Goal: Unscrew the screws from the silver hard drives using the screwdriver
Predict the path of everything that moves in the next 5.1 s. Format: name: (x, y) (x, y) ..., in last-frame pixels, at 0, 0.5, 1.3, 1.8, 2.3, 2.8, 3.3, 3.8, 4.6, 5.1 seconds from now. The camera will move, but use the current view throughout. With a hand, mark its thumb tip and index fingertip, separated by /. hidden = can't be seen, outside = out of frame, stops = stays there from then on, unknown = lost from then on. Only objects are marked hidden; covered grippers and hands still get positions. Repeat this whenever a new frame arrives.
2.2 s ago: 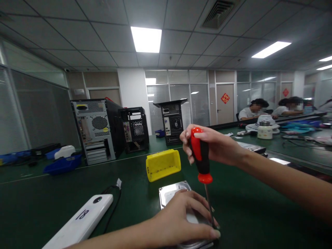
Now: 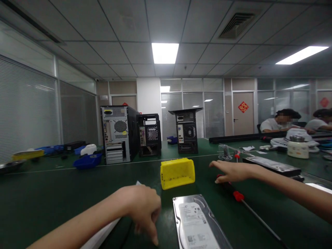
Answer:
silver hard drive: (197, 225) (197, 225) (197, 225) (197, 225) (197, 225) (197, 225) (197, 225) (197, 225) (227, 188) (241, 186)
left hand: (154, 247)/(142, 237) (166, 184)/(165, 156) (164, 173)/(165, 140) (150, 210)/(161, 180) outside/(156, 224) outside/(171, 215) outside/(175, 214) outside/(177, 212) (235, 242)/(202, 178) (251, 218)/(221, 177)
right hand: (217, 184)/(210, 168) (192, 240)/(167, 198) (186, 221)/(163, 206) (199, 222)/(175, 198) (203, 243)/(175, 206) outside/(213, 189) outside/(208, 206) unknown

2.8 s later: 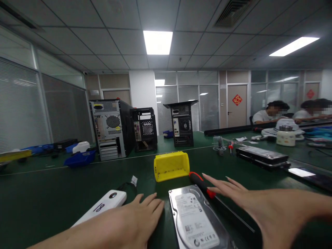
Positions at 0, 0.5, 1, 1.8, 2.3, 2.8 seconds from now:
silver hard drive: (195, 218) (195, 218) (193, 215) (222, 179) (235, 175) (235, 180)
left hand: outside/(167, 207) (173, 246)/(171, 205) outside/(173, 203) (229, 228)/(197, 170) (244, 205)/(216, 167) (249, 206)/(212, 169)
right hand: outside/(208, 180) outside/(203, 196) unknown

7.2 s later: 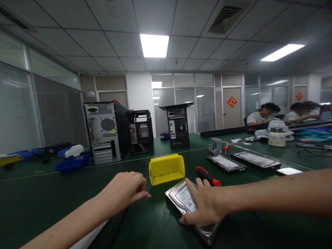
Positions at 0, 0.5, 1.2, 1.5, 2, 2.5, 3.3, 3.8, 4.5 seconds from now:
red and black screwdriver: (216, 183) (216, 183) (216, 183) (216, 183) (219, 182) (195, 157) (159, 165) (160, 167) (163, 167)
silver hard drive: (193, 207) (198, 213) (193, 226) stops
left hand: (149, 196)/(141, 197) (164, 203)/(160, 205) (164, 226)/(164, 224) (159, 213)/(160, 211) (161, 195)/(161, 197) (170, 204)/(169, 206) (171, 206)/(171, 205) (169, 208)/(171, 204) (164, 206)/(166, 204)
right hand: (179, 225)/(187, 178) (180, 188)/(183, 181) (188, 213)/(193, 202) (197, 160)/(205, 161) (206, 177)/(200, 167) (192, 140)/(187, 126) (174, 149)/(177, 131) (169, 152)/(171, 133) (168, 153)/(172, 133)

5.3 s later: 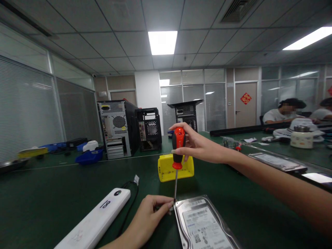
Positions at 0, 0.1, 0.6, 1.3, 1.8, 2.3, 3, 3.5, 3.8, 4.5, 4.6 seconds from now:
red and black screwdriver: (177, 165) (177, 166) (172, 163) stops
right hand: (176, 153)/(171, 133) (175, 153)/(169, 132) (163, 155)/(162, 134) (158, 155)/(156, 136) (160, 140)/(162, 134) (165, 134)/(160, 131) (162, 135)/(162, 133) (161, 134)/(159, 134) (165, 130)/(162, 133) (169, 130)/(161, 132) (166, 133)/(161, 133)

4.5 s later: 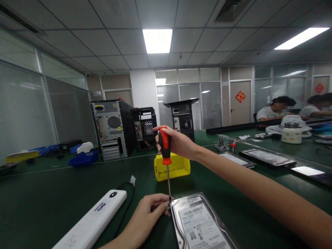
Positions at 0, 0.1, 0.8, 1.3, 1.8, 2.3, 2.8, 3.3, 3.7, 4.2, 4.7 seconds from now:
right hand: (164, 129)/(156, 131) (161, 132)/(156, 133) (162, 131)/(158, 131) (159, 134)/(158, 134) (159, 135)/(157, 134) (161, 134)/(160, 134) (160, 134)/(159, 136) (163, 131)/(158, 135) (159, 135)/(161, 136) (160, 134)/(156, 133) (160, 134)/(158, 133)

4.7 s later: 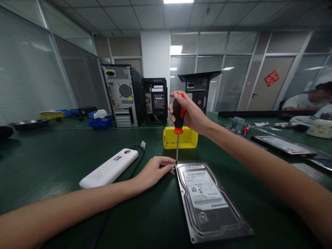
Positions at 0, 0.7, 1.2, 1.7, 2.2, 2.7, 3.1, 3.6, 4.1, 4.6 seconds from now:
right hand: (177, 98)/(173, 98) (178, 97)/(173, 96) (177, 101)/(176, 99) (180, 91)/(174, 104) (179, 97)/(176, 98) (182, 96)/(178, 102) (179, 99)/(176, 102) (176, 103)/(174, 99) (177, 102)/(172, 98) (175, 103)/(174, 99)

